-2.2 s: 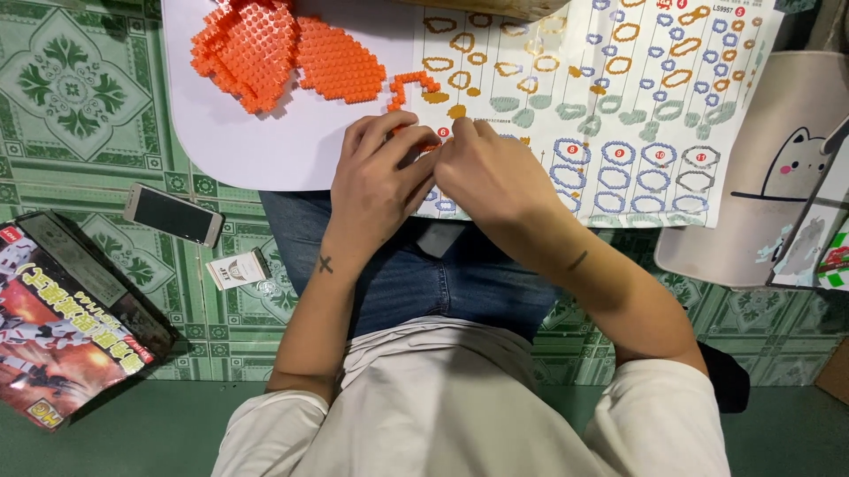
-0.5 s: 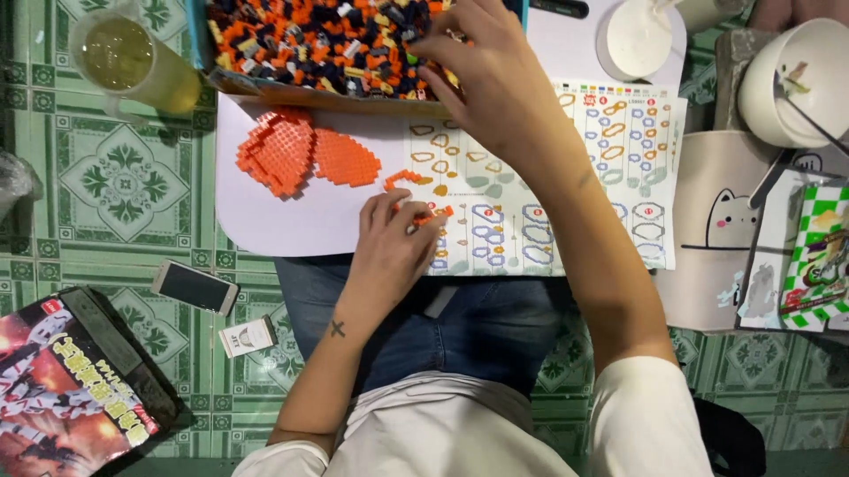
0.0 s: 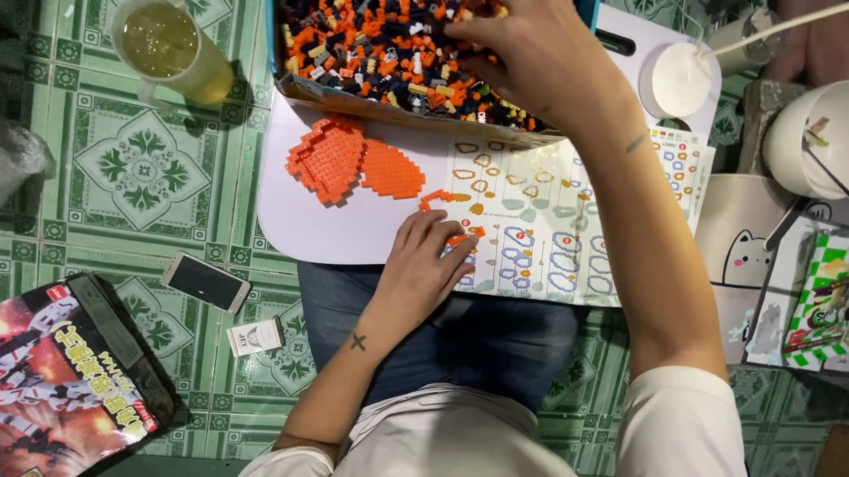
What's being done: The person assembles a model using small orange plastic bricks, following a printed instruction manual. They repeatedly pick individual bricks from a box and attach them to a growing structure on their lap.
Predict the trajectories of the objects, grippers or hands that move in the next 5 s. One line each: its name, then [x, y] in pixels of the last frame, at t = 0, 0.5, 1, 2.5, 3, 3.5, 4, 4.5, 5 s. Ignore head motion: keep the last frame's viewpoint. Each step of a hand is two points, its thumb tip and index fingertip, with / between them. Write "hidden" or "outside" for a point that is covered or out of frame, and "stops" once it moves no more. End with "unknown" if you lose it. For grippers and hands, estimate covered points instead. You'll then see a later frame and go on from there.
left hand: [469, 263]/[471, 236] [474, 254]/[473, 228] [471, 245]/[477, 226] [462, 238]/[475, 224] stops

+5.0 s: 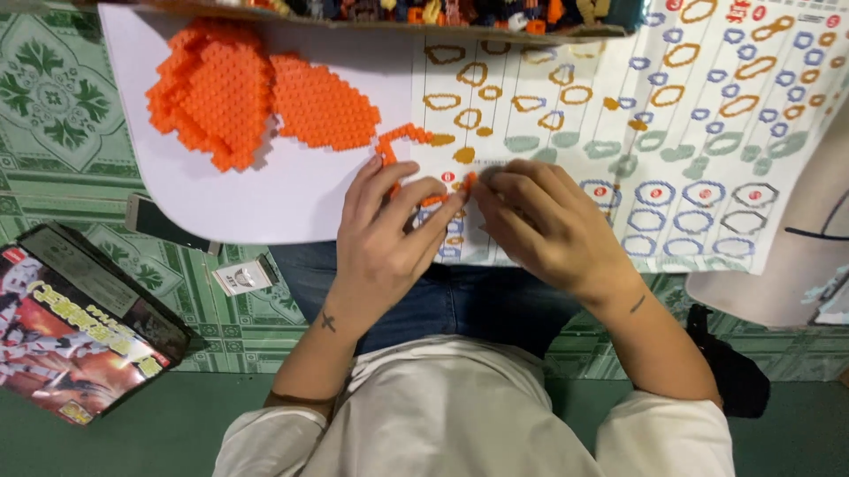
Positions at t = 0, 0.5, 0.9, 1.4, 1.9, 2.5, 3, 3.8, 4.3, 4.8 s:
orange brick ring: [423, 166] [421, 165] [425, 170] [429, 197] [428, 204] [426, 191] stops
small orange brick: hidden hidden hidden hidden [491, 127] [502, 184] [507, 209] [498, 197] [485, 205] [472, 212]
left hand: [456, 211]/[462, 198] [450, 206]/[467, 191] [453, 208]/[468, 193] [447, 247]/[462, 225] [449, 249]/[460, 233] [453, 230]/[466, 218] [463, 221]/[474, 213] [459, 220]/[472, 214] [458, 221]/[468, 215] [459, 222]/[466, 219]
right hand: [478, 194]/[484, 201] [487, 181]/[481, 180] [507, 199]/[511, 204] outside [492, 135]/[507, 143] [526, 225]/[518, 215] [512, 206]/[506, 201] [502, 209]/[499, 204] [496, 218]/[492, 213] [488, 215]/[484, 212]

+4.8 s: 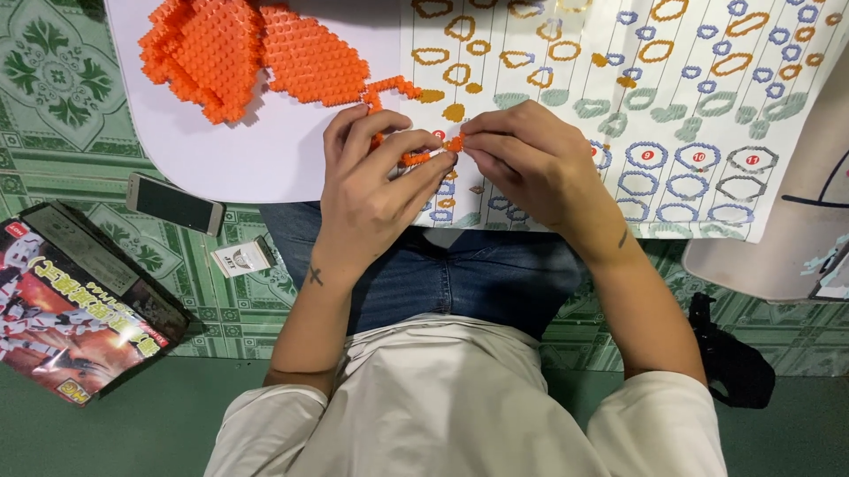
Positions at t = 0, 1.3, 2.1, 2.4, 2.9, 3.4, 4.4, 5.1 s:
left hand: [446, 156]/[452, 152] [446, 158]/[444, 155] [445, 168]/[441, 155] [442, 166]/[441, 154] [442, 171]/[445, 156] [448, 173]/[450, 159] [439, 158]/[440, 141] [442, 153]/[452, 142]
right hand: [474, 144]/[470, 142] [470, 143]/[470, 143] [482, 164]/[465, 140] [481, 155]/[463, 135] [482, 159]/[462, 131] [546, 52]/[548, 56] outside [526, 128]/[509, 121]

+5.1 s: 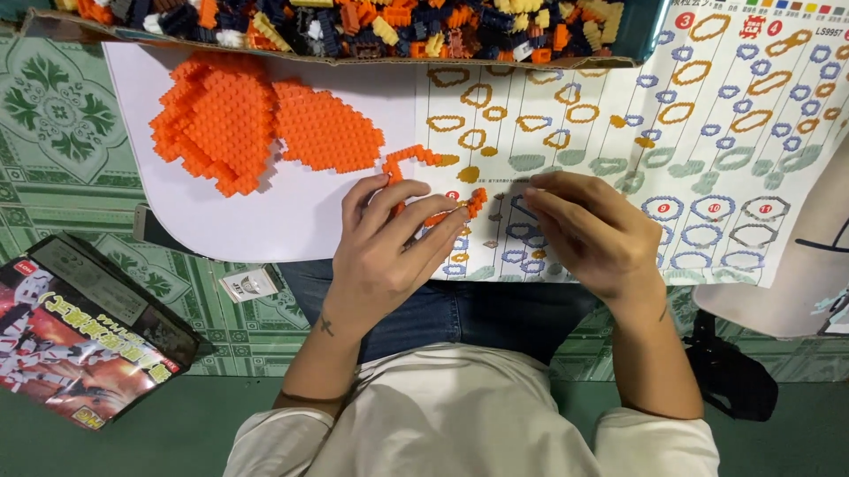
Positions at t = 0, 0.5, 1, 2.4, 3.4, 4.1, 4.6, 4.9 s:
small orange brick: hidden hidden hidden [514, 218] [519, 211] [512, 203] [483, 190] [482, 192]
right hand: [544, 195]/[528, 192] [531, 195]/[521, 197] [531, 194]/[520, 196] [517, 214]/[492, 212] [526, 213]/[485, 203] [521, 207]/[505, 207] [494, 206]/[489, 204] [492, 206]/[487, 204]

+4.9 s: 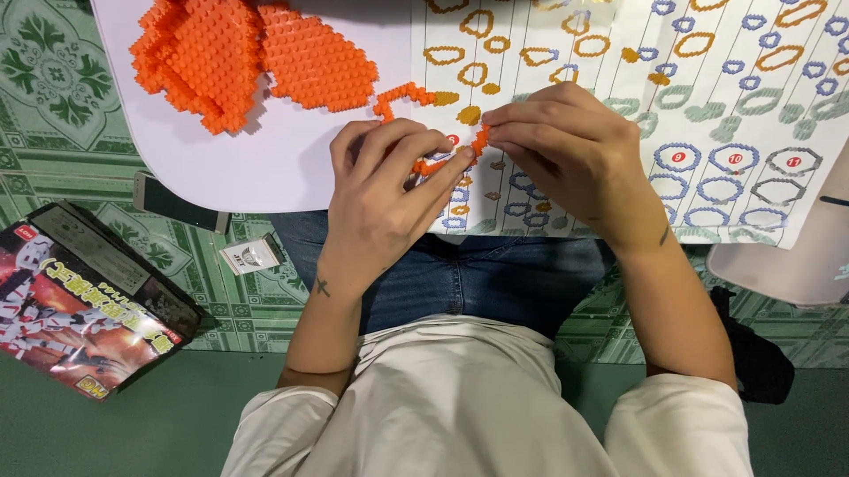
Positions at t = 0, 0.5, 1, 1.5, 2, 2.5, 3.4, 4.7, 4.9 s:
orange brick ring: [428, 129] [428, 128] [428, 129] [428, 129] [429, 137] [430, 148] [439, 147] stops
left hand: [456, 176]/[468, 150] [456, 174]/[467, 150] [455, 177]/[466, 153] [456, 173]/[467, 149] [455, 165]/[463, 145] [465, 171]/[464, 147] outside outside outside
right hand: [497, 145]/[490, 140] [499, 146]/[494, 140] [497, 149]/[495, 141] [497, 145]/[490, 135] [500, 153]/[493, 134] [499, 149]/[495, 117] [523, 146]/[526, 118] outside outside

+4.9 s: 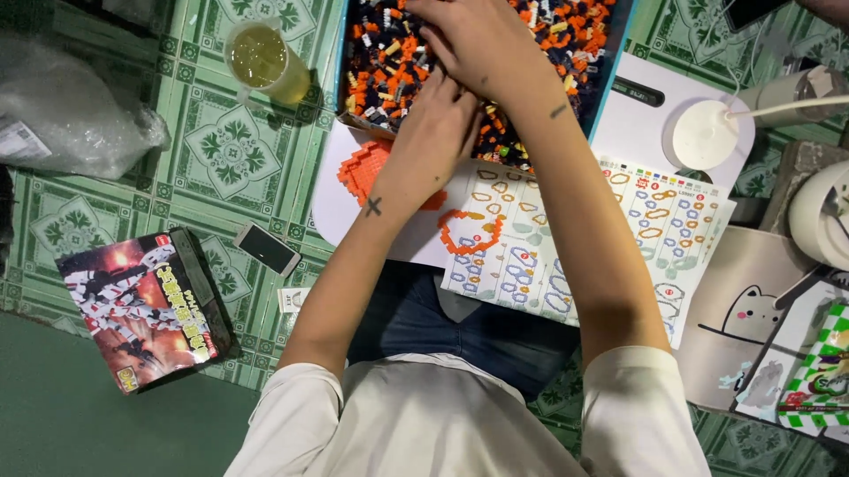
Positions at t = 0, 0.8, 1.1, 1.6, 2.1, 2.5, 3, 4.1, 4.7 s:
left hand: [476, 112]/[480, 94] [399, 14]/outside [400, 63]/[407, 14] [462, 123]/[466, 92] [485, 154]/[474, 123] [485, 158]/[480, 118] [479, 167]/[470, 157] [486, 158]/[484, 123] [446, 56]/[432, 5]
right hand: [430, 30]/[414, 3] [473, 28]/[469, 20] [493, 31]/[492, 20] [421, 51]/[415, 44] [385, 90]/[362, 66] [426, 60]/[427, 51] [373, 90]/[367, 71] [416, 65]/[415, 52] [569, 181]/[561, 165]

